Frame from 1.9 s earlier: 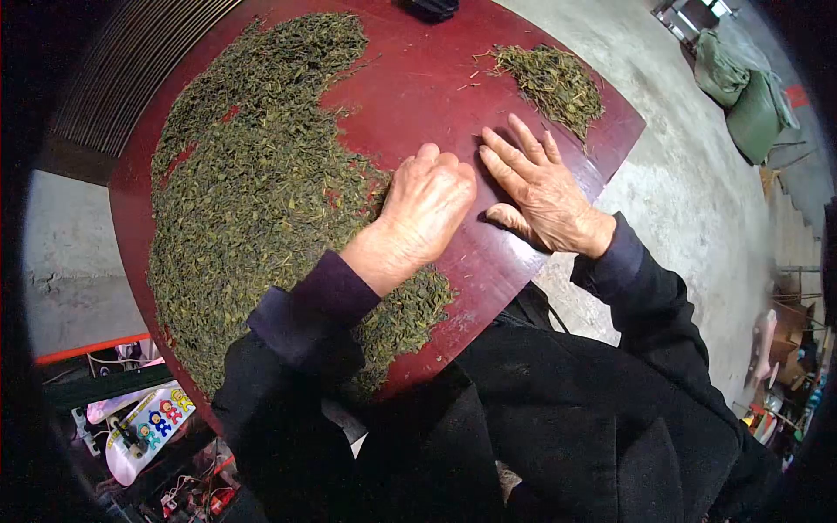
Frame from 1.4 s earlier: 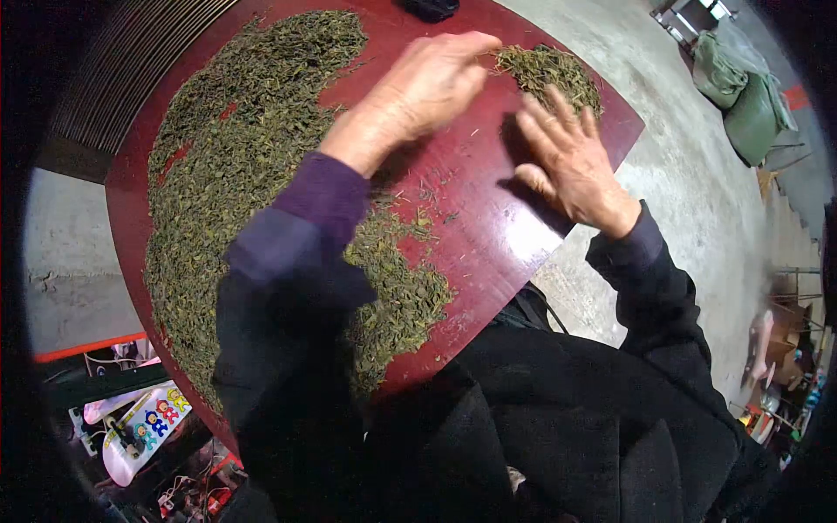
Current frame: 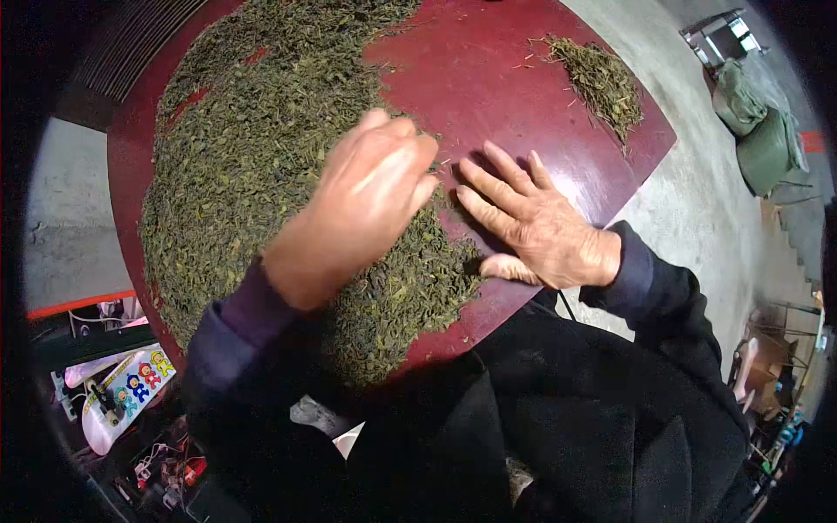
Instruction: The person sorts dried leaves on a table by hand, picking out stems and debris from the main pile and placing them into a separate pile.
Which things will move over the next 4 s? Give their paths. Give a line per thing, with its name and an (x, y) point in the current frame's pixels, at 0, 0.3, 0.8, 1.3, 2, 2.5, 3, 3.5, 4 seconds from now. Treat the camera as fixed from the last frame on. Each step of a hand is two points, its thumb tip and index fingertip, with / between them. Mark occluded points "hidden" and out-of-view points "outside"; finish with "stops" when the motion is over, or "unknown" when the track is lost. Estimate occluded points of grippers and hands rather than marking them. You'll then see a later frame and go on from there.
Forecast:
left hand: (431, 180)/(437, 155) (438, 166)/(436, 157) (451, 165)/(446, 161) (453, 131)/(441, 130) (447, 164)/(430, 169) (442, 159)/(428, 164) (446, 162)/(430, 165) (449, 159)/(435, 159) (442, 164)/(430, 168)
right hand: (481, 263)/(463, 185) (480, 272)/(473, 193) (478, 292)/(467, 225) (475, 288)/(468, 223) (474, 291)/(465, 222) (475, 290)/(468, 222) (476, 291)/(466, 222) (531, 169)/(538, 107) (500, 240)/(499, 172)

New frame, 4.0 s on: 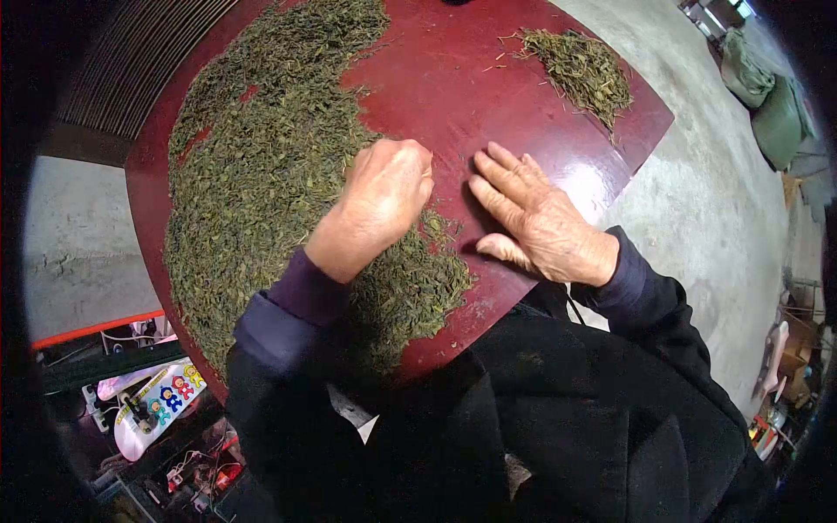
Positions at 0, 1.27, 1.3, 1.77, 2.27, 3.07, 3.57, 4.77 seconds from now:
left hand: (417, 179)/(408, 184) (325, 186)/(322, 192) (327, 188)/(324, 193) (333, 190)/(330, 193) (332, 177)/(325, 184) (375, 109)/(385, 116) (405, 141)/(400, 145) (370, 132)/(380, 125)
right hand: (480, 247)/(473, 180) (433, 290)/(415, 224) stops

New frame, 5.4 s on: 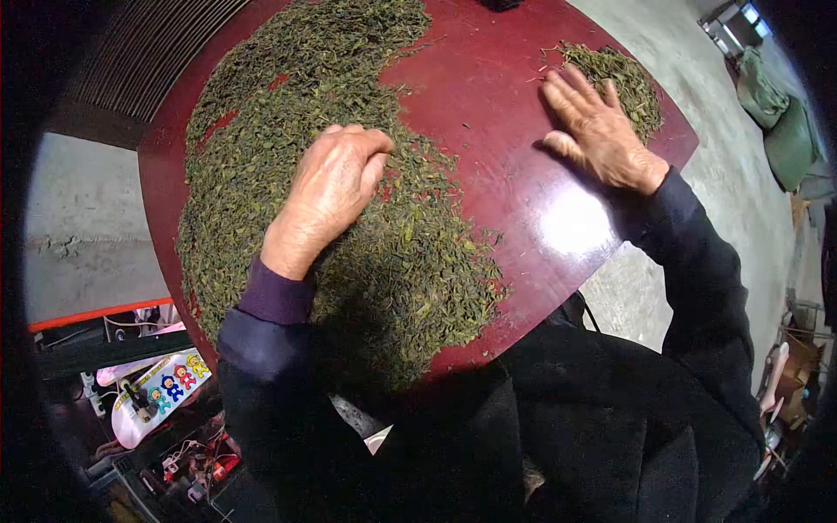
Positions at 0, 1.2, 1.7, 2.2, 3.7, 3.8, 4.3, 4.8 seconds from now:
left hand: (373, 160)/(381, 151) (392, 193)/(419, 182) (393, 222)/(405, 224) (389, 200)/(388, 197) (425, 195)/(419, 193) (424, 193)/(418, 191) (388, 156)/(382, 166) (544, 49)/(534, 50)
right hand: (541, 147)/(542, 88) (475, 276)/(466, 212) (475, 287)/(466, 224) (469, 304)/(456, 249) (469, 299)/(459, 249) (470, 299)/(458, 248) (506, 189)/(507, 178) (440, 147)/(439, 141)

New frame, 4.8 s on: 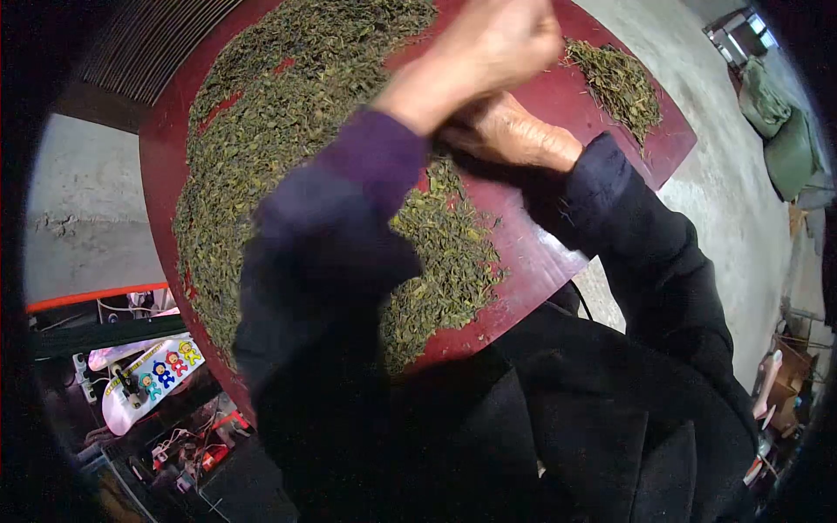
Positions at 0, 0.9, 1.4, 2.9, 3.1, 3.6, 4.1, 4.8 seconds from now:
left hand: (546, 39)/(537, 40) (375, 183)/(365, 190) (382, 194)/(371, 201) (342, 224)/(347, 229) (337, 224)/(338, 232) (334, 216)/(337, 223) (336, 207)/(342, 213) (274, 208)/(286, 199)
right hand: (442, 131)/(441, 126) (450, 131)/(456, 128) (444, 159)/(454, 158) (386, 179)/(383, 175) (388, 183)/(384, 178) (356, 216)/(372, 227) (354, 202)/(360, 216) (403, 239)/(392, 241)

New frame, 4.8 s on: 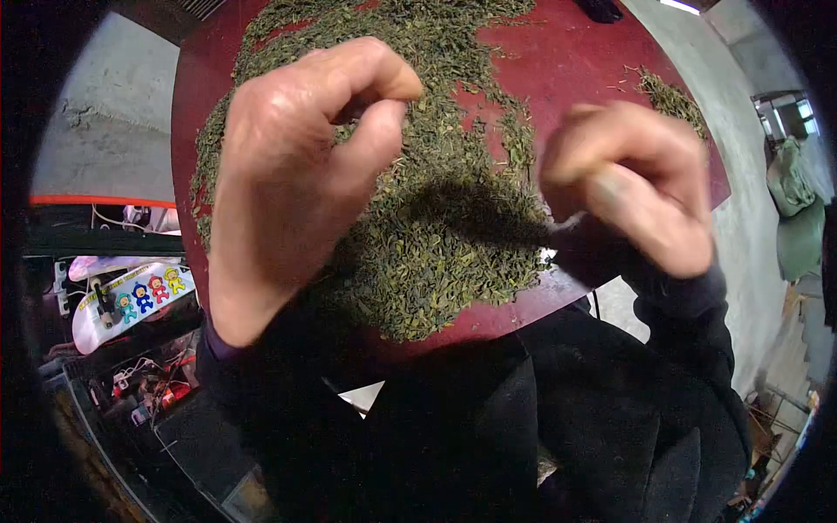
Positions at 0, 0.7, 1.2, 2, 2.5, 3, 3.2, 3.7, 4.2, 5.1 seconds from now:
left hand: (384, 114)/(401, 110) (386, 130)/(403, 118) (380, 127)/(402, 111) (428, 111)/(442, 98) (635, 99)/(639, 90) (496, 163)/(487, 163) (500, 156)/(491, 156) (507, 155)/(501, 155) (551, 119)/(535, 126) (524, 114)/(516, 116)
right hand: (578, 177)/(545, 180) (761, 223)/(677, 129) unknown

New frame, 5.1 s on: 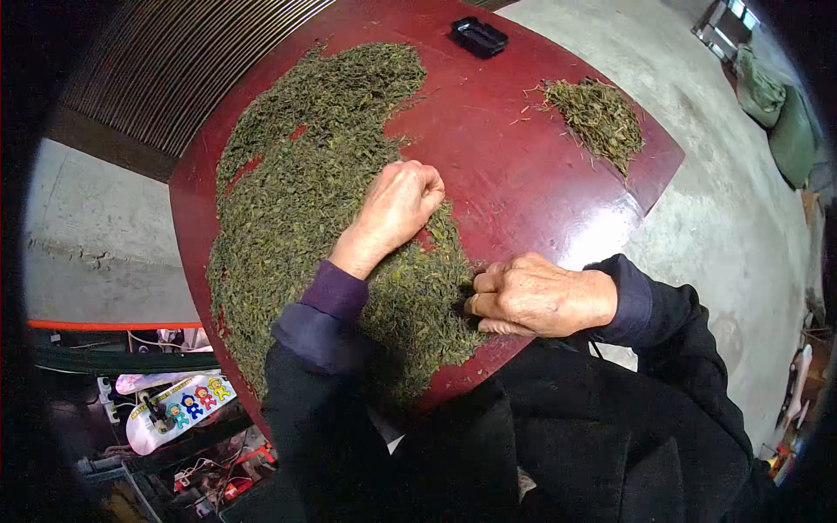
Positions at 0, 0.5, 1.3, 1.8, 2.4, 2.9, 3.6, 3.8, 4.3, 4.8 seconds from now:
thin yellowish tea stem: hidden hidden hidden hidden hidden hidden (357, 239) (397, 211) (404, 225) hidden
left hand: (433, 193)/(429, 197) (436, 188)/(428, 193) (439, 120)/(443, 120) (336, 261)/(337, 252) (335, 275)/(334, 268) (338, 277)/(334, 272) (353, 256)/(350, 256) (380, 229)/(384, 233) (377, 247)/(383, 241) (410, 221)/(406, 218)
right hand: (490, 323)/(488, 309) (486, 326)/(485, 310) (497, 322)/(495, 307) (461, 246)/(448, 230) (412, 287)/(394, 272) (367, 272)/(366, 262) (376, 252)/(373, 249) (412, 214)/(412, 215) (499, 188)/(493, 187) (461, 235)/(451, 232)

